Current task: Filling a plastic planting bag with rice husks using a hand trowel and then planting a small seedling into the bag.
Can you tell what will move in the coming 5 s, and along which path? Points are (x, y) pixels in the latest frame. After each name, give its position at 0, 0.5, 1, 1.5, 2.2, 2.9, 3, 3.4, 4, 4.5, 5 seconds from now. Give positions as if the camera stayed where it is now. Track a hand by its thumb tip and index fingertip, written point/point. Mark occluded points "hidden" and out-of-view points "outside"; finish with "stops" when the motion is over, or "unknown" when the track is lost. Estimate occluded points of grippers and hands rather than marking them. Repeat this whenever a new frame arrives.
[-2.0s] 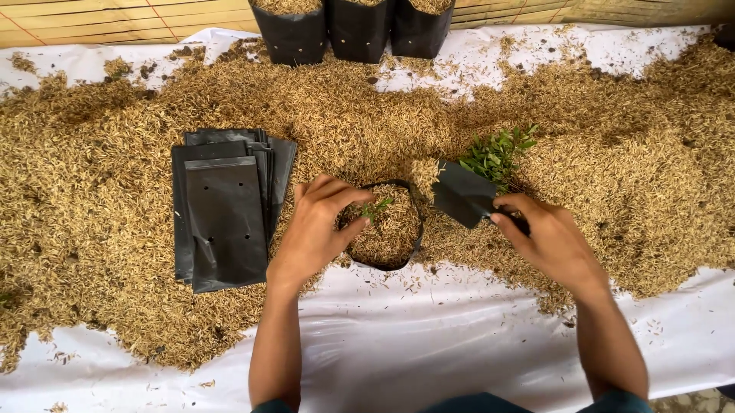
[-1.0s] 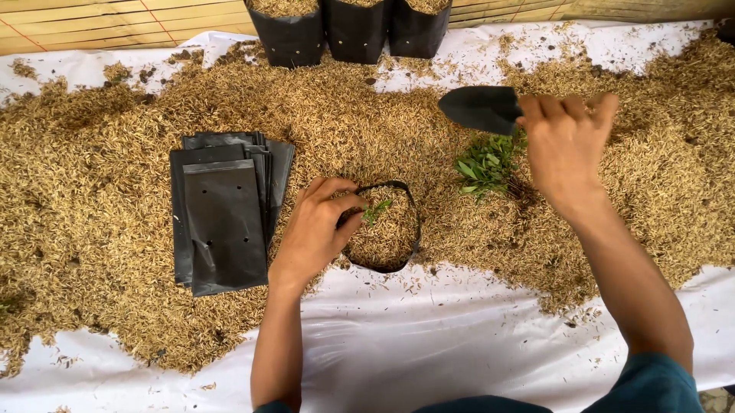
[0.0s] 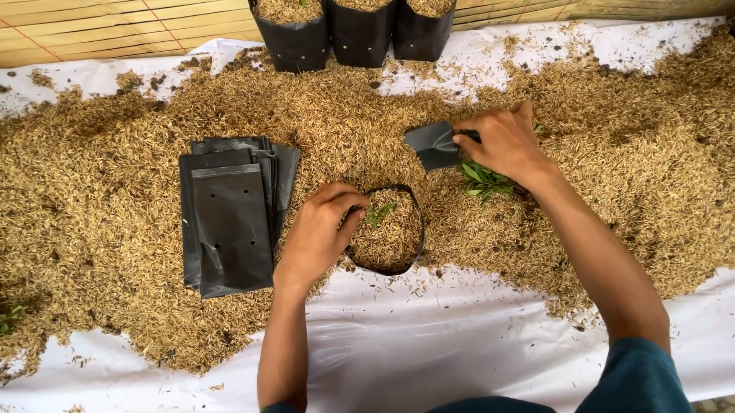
dark grey hand trowel: (442, 143) (471, 142) (465, 181) (463, 198) (493, 132) (441, 144) (440, 145) (442, 147) (483, 184) (468, 224) (486, 106)
left hand: (357, 215)/(368, 205) (348, 215)/(365, 203) (359, 217)/(380, 200) (347, 218)/(377, 202) (367, 221)/(382, 209) (376, 222)/(381, 215) (375, 225)/(379, 217) (368, 227)/(374, 220) (361, 243)/(369, 216) (374, 255)/(367, 214) (366, 231)/(374, 206)
right hand: (461, 136)/(458, 129) (493, 135)/(487, 119) (483, 171)/(493, 150) (489, 182)/(492, 158) (520, 111)/(525, 112) (463, 137)/(461, 133) (462, 137)/(460, 132) (467, 140)/(462, 134) (513, 170)/(498, 159) (489, 212)/(505, 201) (508, 92)/(514, 85)

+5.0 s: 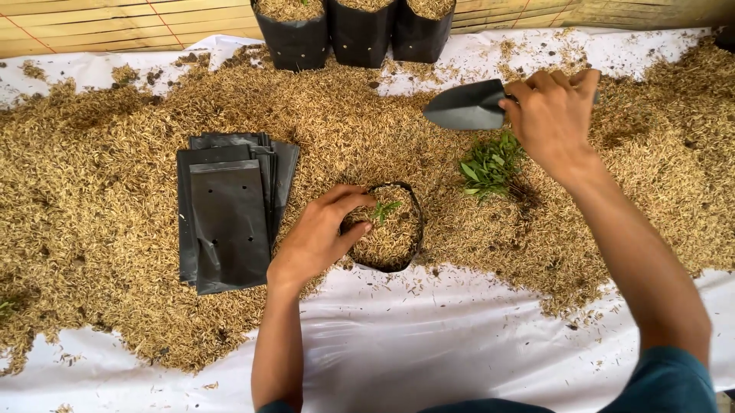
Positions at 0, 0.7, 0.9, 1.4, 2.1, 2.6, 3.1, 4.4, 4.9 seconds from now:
dark grey hand trowel: (485, 106) (451, 125) (437, 131) (462, 134) (480, 140) (455, 131) (437, 132) (455, 211) (549, 127)
left hand: (366, 227)/(375, 203) (358, 231)/(366, 210) (354, 231)/(367, 209) (351, 227)/(362, 214) (384, 264)/(394, 199) (374, 248)/(376, 203) (353, 238)/(365, 233) (373, 254)/(355, 177) (377, 249)/(367, 182)
right hand: (507, 92)/(513, 85) (467, 115)/(471, 105) (455, 124)/(452, 119) (488, 125)/(480, 117) (502, 116)/(507, 96) (474, 121)/(475, 118) (460, 123)/(456, 119) (477, 203)/(483, 177) (519, 175)/(519, 149)

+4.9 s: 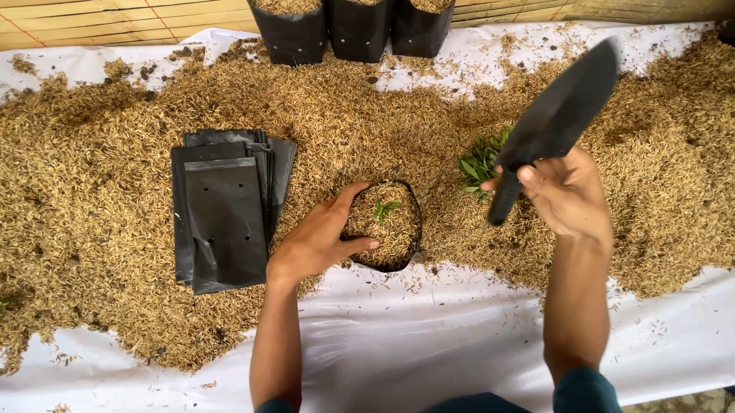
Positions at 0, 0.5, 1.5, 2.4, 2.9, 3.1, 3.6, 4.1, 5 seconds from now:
dark grey hand trowel: (549, 124) (497, 150) (481, 160) (488, 147) (486, 149) (483, 148) (471, 156) (462, 166) (502, 148)
left hand: (375, 249)/(364, 181) (363, 224)/(367, 185) (358, 248)/(365, 184) (365, 201)/(370, 182) (361, 218)/(365, 182) (362, 223)/(364, 185) (354, 230)/(360, 180) (352, 246)/(358, 178) (362, 214)/(355, 169)
right hand: (519, 173)/(518, 147) (473, 149)/(460, 157) (460, 167)/(449, 167) (469, 150)/(457, 140) (467, 150)/(455, 149) (463, 149)/(451, 150) (451, 160)/(441, 154) (440, 173)/(430, 174) (478, 150)/(462, 156)

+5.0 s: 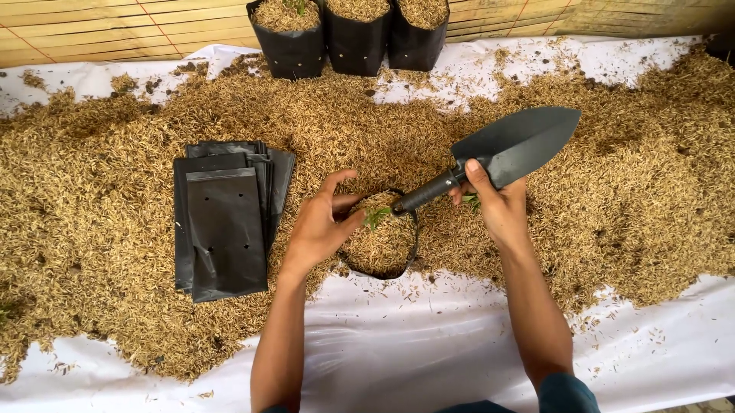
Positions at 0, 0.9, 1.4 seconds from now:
dark grey hand trowel: (496, 154) (491, 156) (480, 167)
left hand: (361, 218)/(354, 174) (366, 217)/(353, 168) (367, 245)/(355, 166)
right hand: (474, 155)/(458, 161) (466, 155)/(451, 163) (454, 168)/(440, 181)

